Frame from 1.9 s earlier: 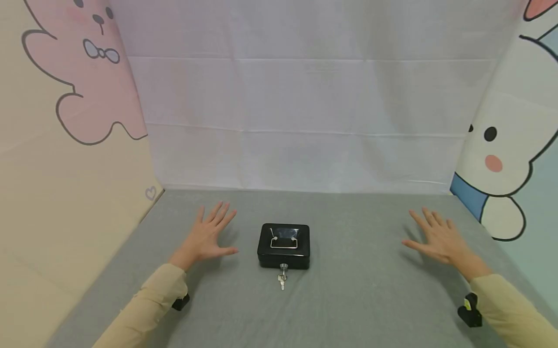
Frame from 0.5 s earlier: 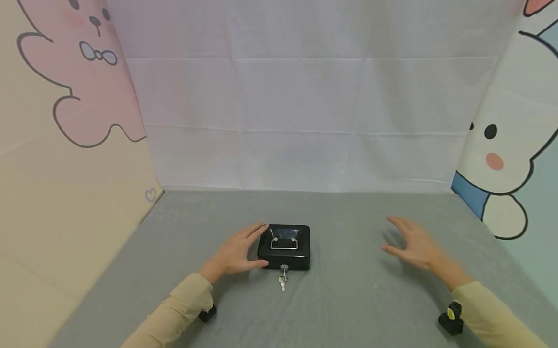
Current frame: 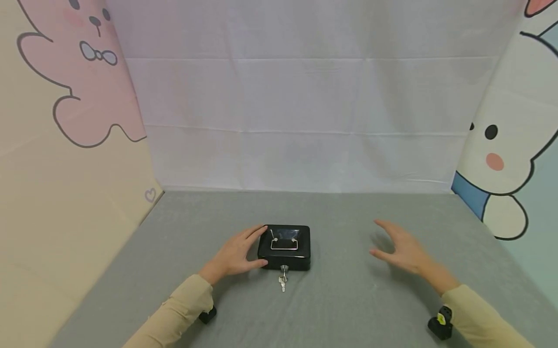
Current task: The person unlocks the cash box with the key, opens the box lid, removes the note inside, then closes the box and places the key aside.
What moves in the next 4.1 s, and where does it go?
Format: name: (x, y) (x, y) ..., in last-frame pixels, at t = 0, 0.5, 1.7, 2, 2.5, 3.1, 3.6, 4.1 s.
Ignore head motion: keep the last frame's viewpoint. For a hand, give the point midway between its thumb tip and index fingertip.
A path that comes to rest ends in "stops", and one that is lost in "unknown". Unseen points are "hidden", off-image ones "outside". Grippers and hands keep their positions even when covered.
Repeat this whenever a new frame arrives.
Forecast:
right hand: (371, 237) (357, 241) (312, 272) (297, 279) (284, 279) (280, 277) stops

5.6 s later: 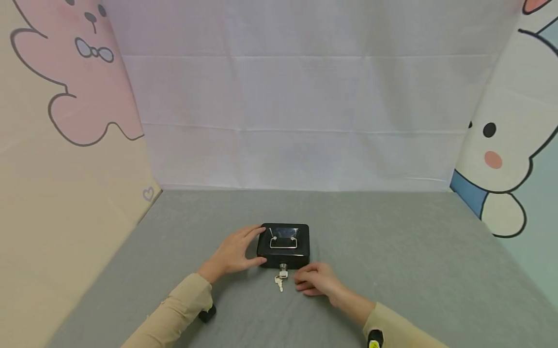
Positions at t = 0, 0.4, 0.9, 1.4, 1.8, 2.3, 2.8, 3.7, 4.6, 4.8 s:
left hand: (264, 243) (264, 243) (261, 243) (260, 243) (260, 244) (261, 243) (261, 241) (258, 228) (258, 221) (258, 221)
right hand: (294, 276) (312, 257) (306, 249) (305, 249) (306, 250) (305, 249) (305, 247) (305, 229) (303, 224) (303, 222)

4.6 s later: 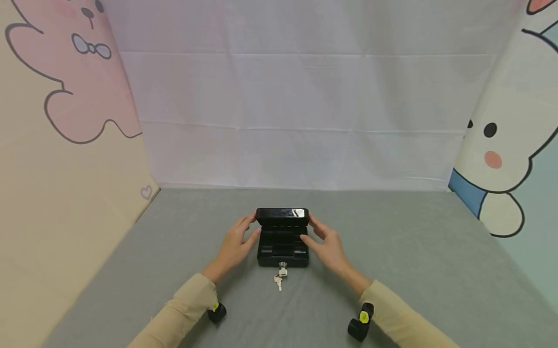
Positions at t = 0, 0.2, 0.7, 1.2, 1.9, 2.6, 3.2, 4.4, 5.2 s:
black plastic coin tray: (282, 246) (282, 246) (282, 246) (282, 246) (282, 246) (282, 246) (283, 244) (284, 236) (325, 229)
left hand: (257, 220) (258, 220) (259, 217) (260, 220) (259, 224) (260, 242) (263, 246) stops
right hand: (303, 224) (302, 222) (302, 220) (302, 219) (306, 219) (292, 239) (284, 246) (287, 240) (330, 233)

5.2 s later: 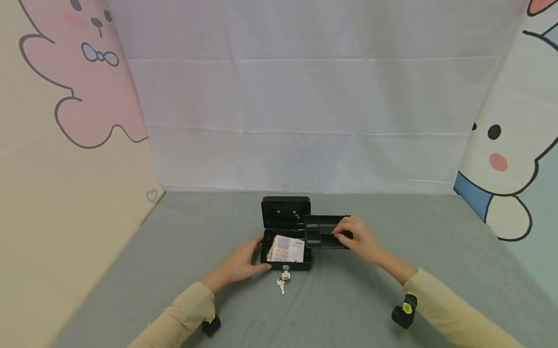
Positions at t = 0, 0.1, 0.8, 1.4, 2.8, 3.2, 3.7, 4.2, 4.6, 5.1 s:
black plastic coin tray: (328, 232) (333, 232) (360, 224) stops
right hand: (333, 236) (337, 235) (363, 228) (364, 229) (333, 231) (300, 238) (286, 243) (289, 240) stops

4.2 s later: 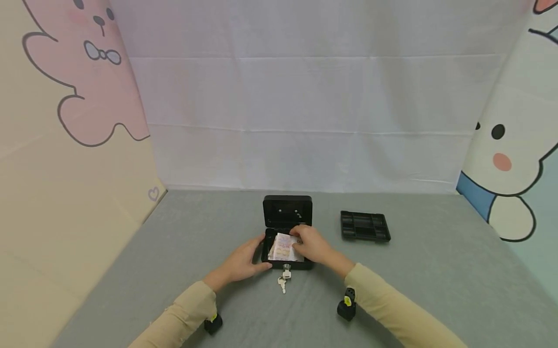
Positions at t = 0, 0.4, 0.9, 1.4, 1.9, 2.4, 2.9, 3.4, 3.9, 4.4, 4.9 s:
folded pink banknote: (289, 247) (290, 246) (290, 246) (296, 237) (318, 241) (339, 256) (339, 266) stops
right hand: (290, 239) (290, 236) (289, 235) (298, 224) (319, 227) (339, 241) (337, 252) (334, 251) (334, 252) (327, 245) (298, 240)

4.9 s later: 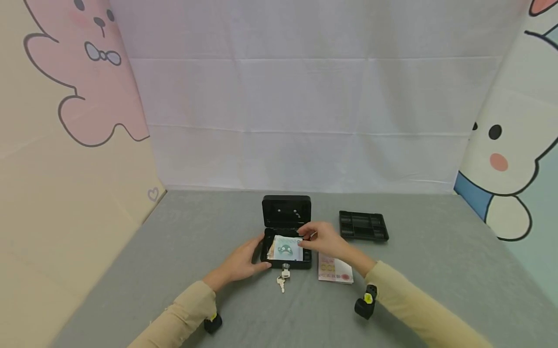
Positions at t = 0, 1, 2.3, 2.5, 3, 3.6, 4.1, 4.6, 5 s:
folded green banknote: (288, 248) (288, 248) (302, 240) (317, 243) (364, 261) (373, 269) stops
right hand: (297, 240) (286, 241) (301, 226) (317, 228) (360, 244) (366, 253) (364, 255) (360, 247) (342, 242)

